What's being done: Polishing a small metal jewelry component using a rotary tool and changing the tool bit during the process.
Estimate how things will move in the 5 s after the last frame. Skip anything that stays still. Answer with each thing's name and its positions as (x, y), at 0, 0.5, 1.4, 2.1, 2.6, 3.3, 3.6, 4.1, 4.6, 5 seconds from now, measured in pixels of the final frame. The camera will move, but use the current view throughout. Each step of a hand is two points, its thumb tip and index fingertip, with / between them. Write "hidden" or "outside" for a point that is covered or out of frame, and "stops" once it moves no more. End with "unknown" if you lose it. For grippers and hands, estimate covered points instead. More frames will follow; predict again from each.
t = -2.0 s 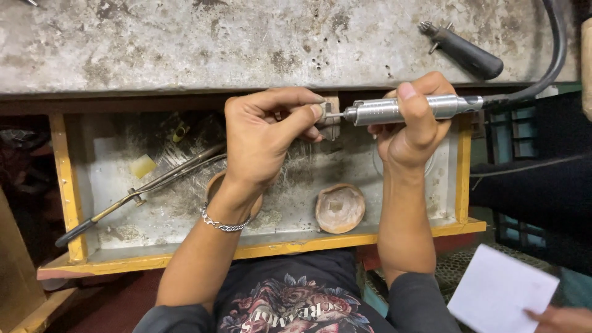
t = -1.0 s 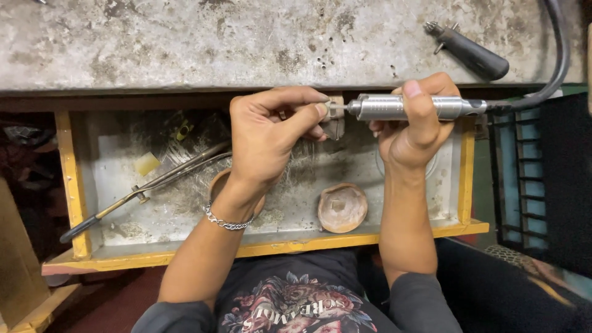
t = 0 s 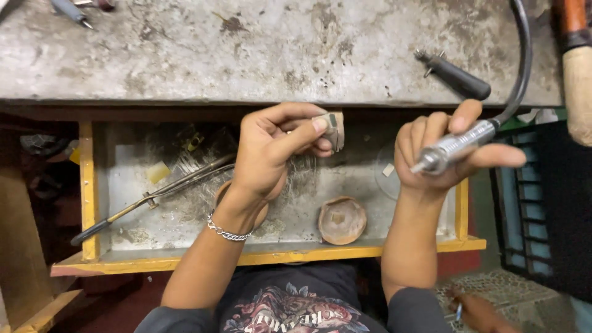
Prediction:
silver rotary tool handpiece: (458, 146) (433, 158) (418, 124) (411, 116) stops
small metal jewelry piece: (327, 122) (319, 121) (312, 127) (323, 118) stops
left hand: (325, 124)/(325, 117) (316, 130)/(322, 111) (317, 131)/(314, 117) (321, 118)/(321, 104) (319, 116)/(321, 101) (319, 116)/(320, 104) stops
right hand: (515, 162)/(454, 133) (435, 164)/(412, 150) (413, 114)/(401, 107) (397, 98)/(395, 105) (393, 101)/(392, 109) (393, 101)/(393, 113) (395, 101)/(394, 112) (404, 97)/(400, 111) (395, 99)/(392, 112) (394, 100)/(392, 111)

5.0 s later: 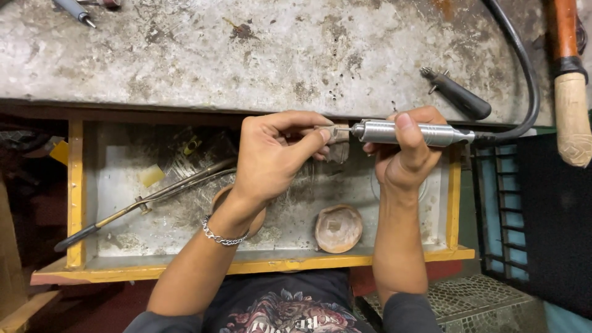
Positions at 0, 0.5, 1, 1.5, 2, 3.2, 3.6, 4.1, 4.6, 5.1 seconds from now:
right hand: (398, 116)/(394, 125) (398, 119)/(393, 126) (398, 119)/(393, 124) (396, 117)/(392, 125) (393, 119)/(391, 127) (386, 124)/(388, 127) (385, 125)/(386, 128) (388, 125)/(388, 129) (390, 123)/(390, 127) (385, 125)/(386, 127)

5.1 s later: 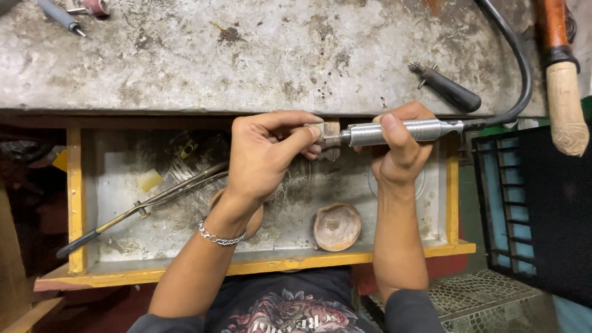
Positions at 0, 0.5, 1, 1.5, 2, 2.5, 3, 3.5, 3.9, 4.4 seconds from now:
right hand: (376, 122)/(378, 124) (379, 120)/(378, 123) stops

